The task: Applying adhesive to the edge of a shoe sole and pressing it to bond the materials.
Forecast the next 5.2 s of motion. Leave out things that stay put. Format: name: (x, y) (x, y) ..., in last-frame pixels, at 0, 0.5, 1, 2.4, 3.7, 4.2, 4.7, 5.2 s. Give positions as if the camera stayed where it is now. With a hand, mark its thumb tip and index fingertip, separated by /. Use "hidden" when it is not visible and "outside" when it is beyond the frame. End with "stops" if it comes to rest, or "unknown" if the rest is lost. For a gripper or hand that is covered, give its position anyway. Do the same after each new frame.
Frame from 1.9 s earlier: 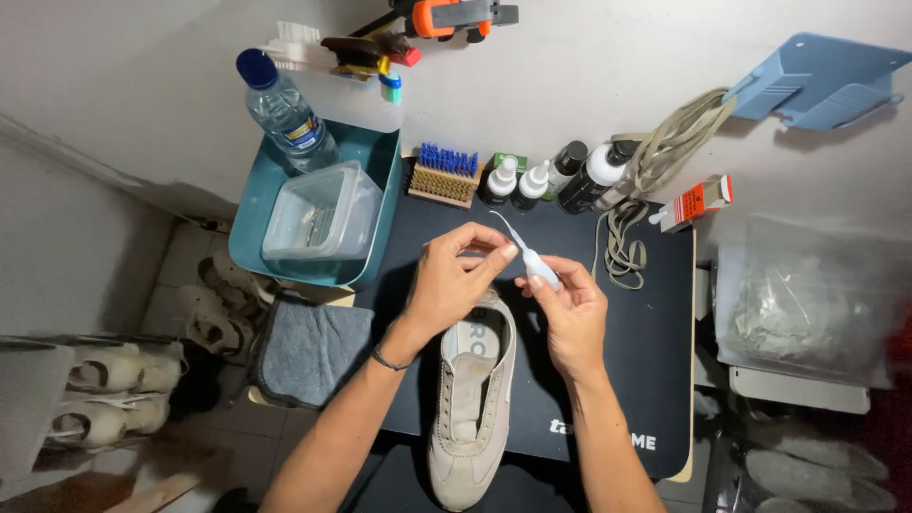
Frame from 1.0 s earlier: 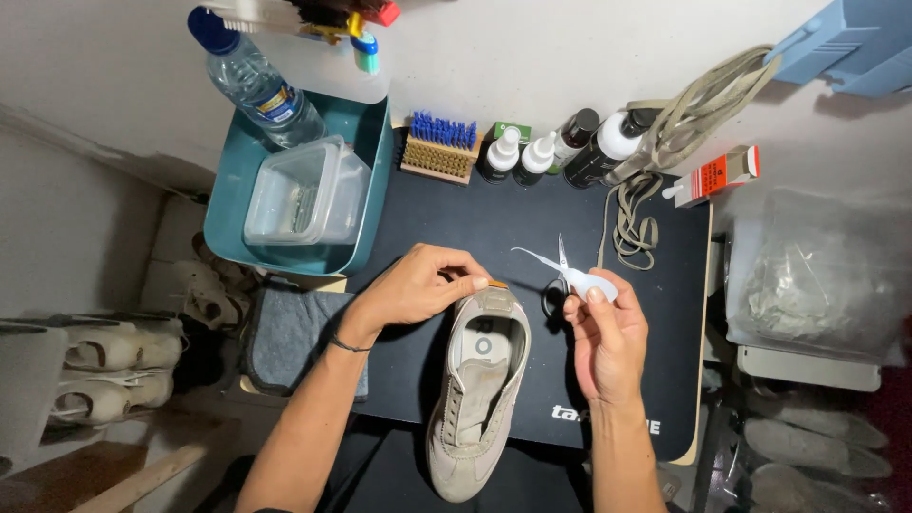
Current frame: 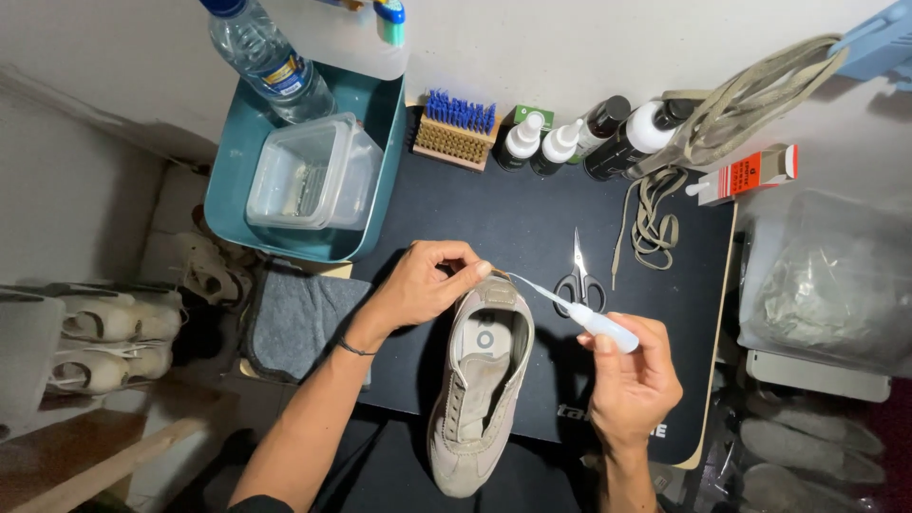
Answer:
small white glue bottle with thin nozzle: (600, 326) (575, 330) (573, 335) (567, 337) (568, 349) (565, 345) (564, 339) (575, 344)
left hand: (490, 266)/(477, 290) (487, 263)/(464, 290) (482, 268)/(454, 292) (482, 272)/(468, 293) (498, 275)/(464, 289) (493, 271)/(457, 284) stops
right hand: (602, 334)/(609, 319) (573, 334)/(586, 322) (569, 340)/(584, 329) (562, 343)/(578, 332) (563, 352)/(579, 344) (562, 351)/(576, 342) (562, 347)/(577, 335) (572, 350)/(588, 341)

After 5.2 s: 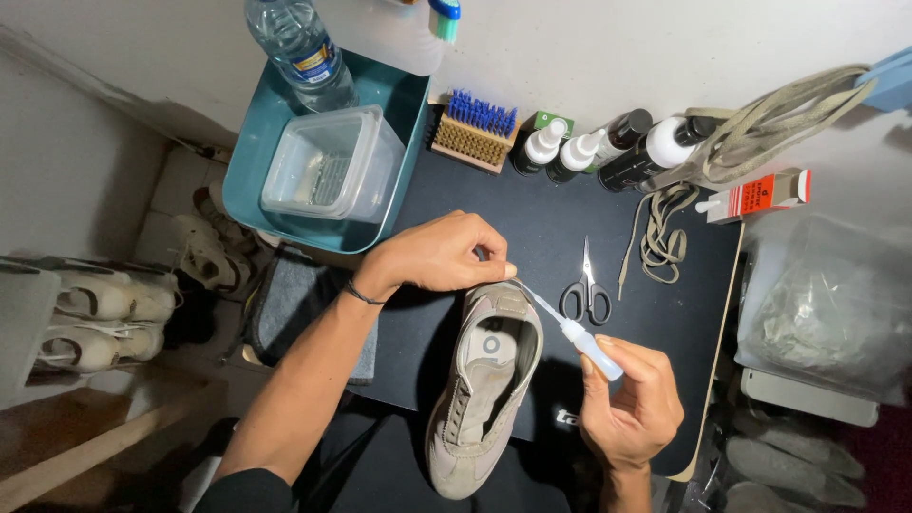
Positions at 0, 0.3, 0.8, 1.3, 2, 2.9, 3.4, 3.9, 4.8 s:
beige sneaker: (483, 389) (483, 389) (484, 389) (484, 391) (483, 392) (488, 394) (491, 400) (492, 411) (480, 414)
small white glue bottle with thin nozzle: (589, 348) (590, 350) (595, 355) (591, 358) (581, 355) (627, 337) (589, 293) (561, 240) (563, 246)
left hand: (510, 271)/(471, 281) (507, 272)/(478, 286) (508, 271)/(477, 285) (509, 272)/(475, 286) (512, 275)/(477, 288) (522, 302)/(517, 298) (503, 339)/(513, 306) (504, 344)/(526, 313) (520, 349)/(522, 319)
right hand: (586, 353)/(603, 346) (587, 356)/(604, 349) (593, 360)/(608, 355) (588, 362)/(603, 358) (578, 359)/(593, 354) (632, 344)/(631, 335) (582, 303)/(609, 283) (553, 247)/(570, 235) (532, 333)/(525, 310)

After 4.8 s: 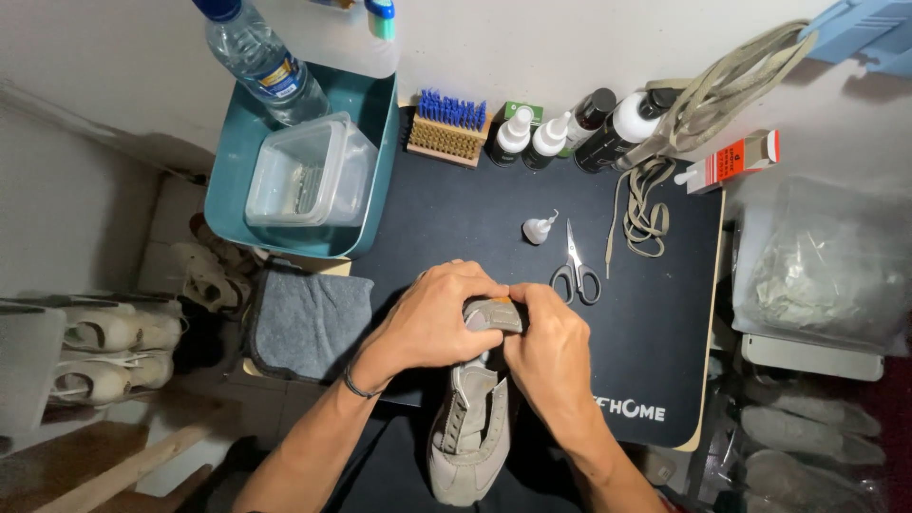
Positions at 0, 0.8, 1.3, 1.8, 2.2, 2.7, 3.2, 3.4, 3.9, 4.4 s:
beige sneaker: (473, 403) (489, 404) (499, 405) (498, 405) (497, 405) (497, 405) (498, 402) (500, 402) (497, 389) (499, 409)
left hand: (505, 335)/(505, 306) (478, 335)/(507, 313) (482, 339)/(530, 304) (480, 339)/(530, 306) (480, 338)/(524, 300) (485, 328)/(529, 301) (491, 325)/(532, 299) (491, 326)/(529, 301) (492, 307)/(526, 281) (492, 328)/(528, 302)
right hand: (518, 320)/(509, 297) (538, 323)/(527, 307) (564, 349)/(546, 314) (564, 344)/(543, 305) (555, 344)/(535, 307) (535, 315)/(531, 310) (544, 313)/(537, 305) (538, 309)/(534, 306) (528, 289)/(532, 289) (528, 312)/(529, 312)

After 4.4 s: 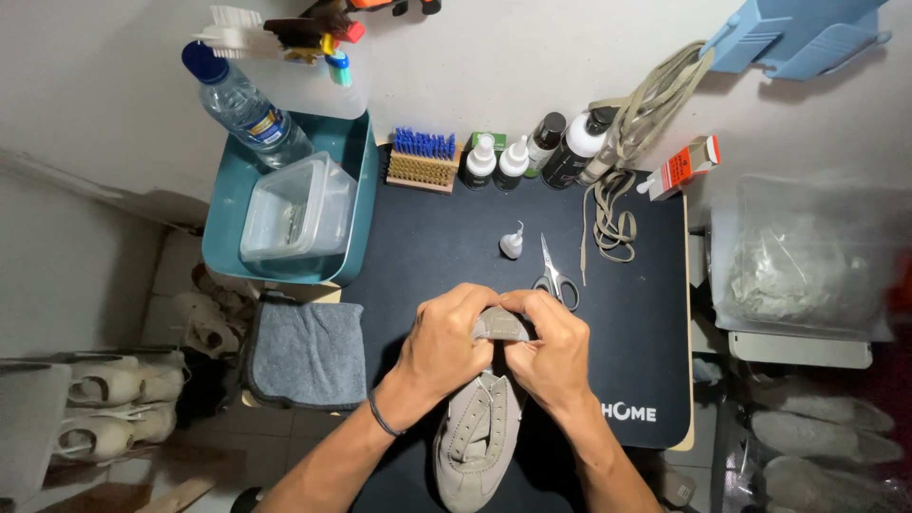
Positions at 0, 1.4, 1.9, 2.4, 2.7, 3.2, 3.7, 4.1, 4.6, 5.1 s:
beige sneaker: (482, 408) (475, 404) (482, 396) (479, 395) (480, 392) (473, 388) (473, 380) (480, 374) (492, 364) (486, 373)
left hand: (471, 332)/(501, 304) (471, 317)/(499, 293) (480, 315)/(507, 285) (475, 322)/(510, 290) (477, 323)/(510, 289) (471, 319)/(502, 291) (480, 326)/(520, 306) (501, 322)/(536, 301) (500, 325)/(494, 313) (522, 343)/(547, 333)
right hand: (502, 313)/(502, 312) (506, 306)/(504, 302) (511, 301)/(512, 296) (507, 302)/(511, 297) (529, 319)/(517, 296) (506, 346)/(513, 284) (536, 308)/(527, 302) (552, 292)/(524, 292) (569, 286)/(532, 285) (553, 309)/(528, 300)

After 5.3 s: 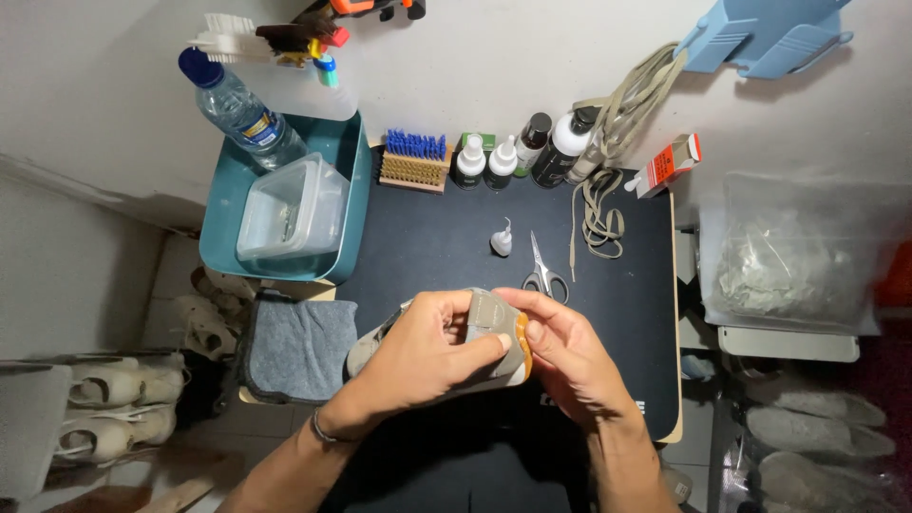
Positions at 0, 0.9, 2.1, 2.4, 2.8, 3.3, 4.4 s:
beige sneaker: (449, 349) (456, 282) (433, 291) (432, 295) (428, 300) (438, 294) (447, 291)
left hand: (507, 340)/(518, 343) (501, 372)/(443, 360) (481, 385)/(444, 399) (487, 381)/(449, 397) (488, 382)/(444, 401) (496, 372)/(453, 389) (501, 368)/(462, 387)
right hand: (525, 327)/(493, 298) (504, 364)/(507, 306) (488, 371)/(491, 323) (492, 369)/(495, 324) (491, 371)/(494, 327) (501, 357)/(503, 316) (514, 356)/(515, 321)

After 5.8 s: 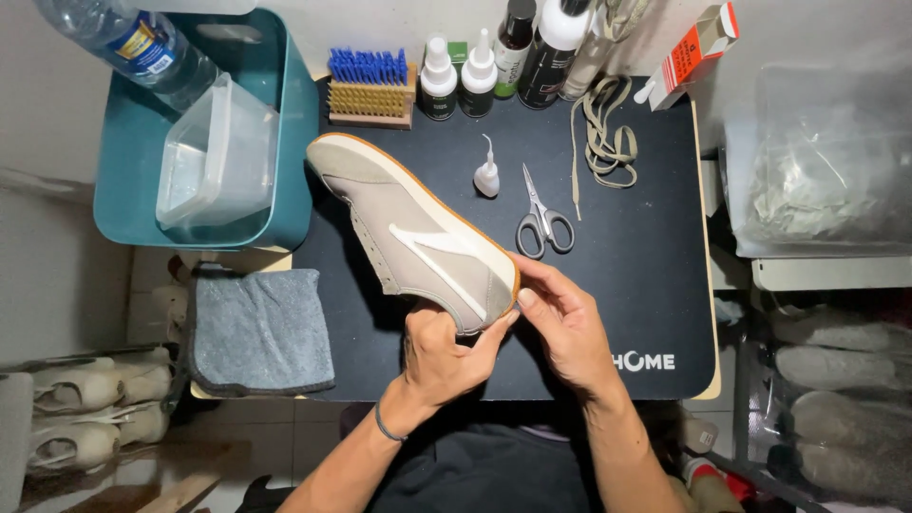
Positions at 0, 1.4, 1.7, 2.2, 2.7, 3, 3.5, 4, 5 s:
beige sneaker: (416, 237) (427, 232) (428, 223) (428, 228) (432, 223) (432, 220) (441, 213) (431, 236) (426, 242)
left hand: (509, 317)/(466, 346) (533, 295)/(490, 329) (529, 296)/(479, 327) (532, 299)/(489, 336) (521, 289)/(487, 318) (520, 290)/(484, 317) (532, 303)/(509, 295) (525, 312)/(511, 308) (524, 311)/(519, 295)
right hand: (520, 292)/(510, 254) (541, 276)/(532, 247) (541, 279)/(534, 248) (543, 276)/(537, 245) (546, 278)/(538, 246) (545, 279)/(542, 255) (537, 300)/(558, 256) (536, 308)/(552, 266) (548, 294)/(550, 264)

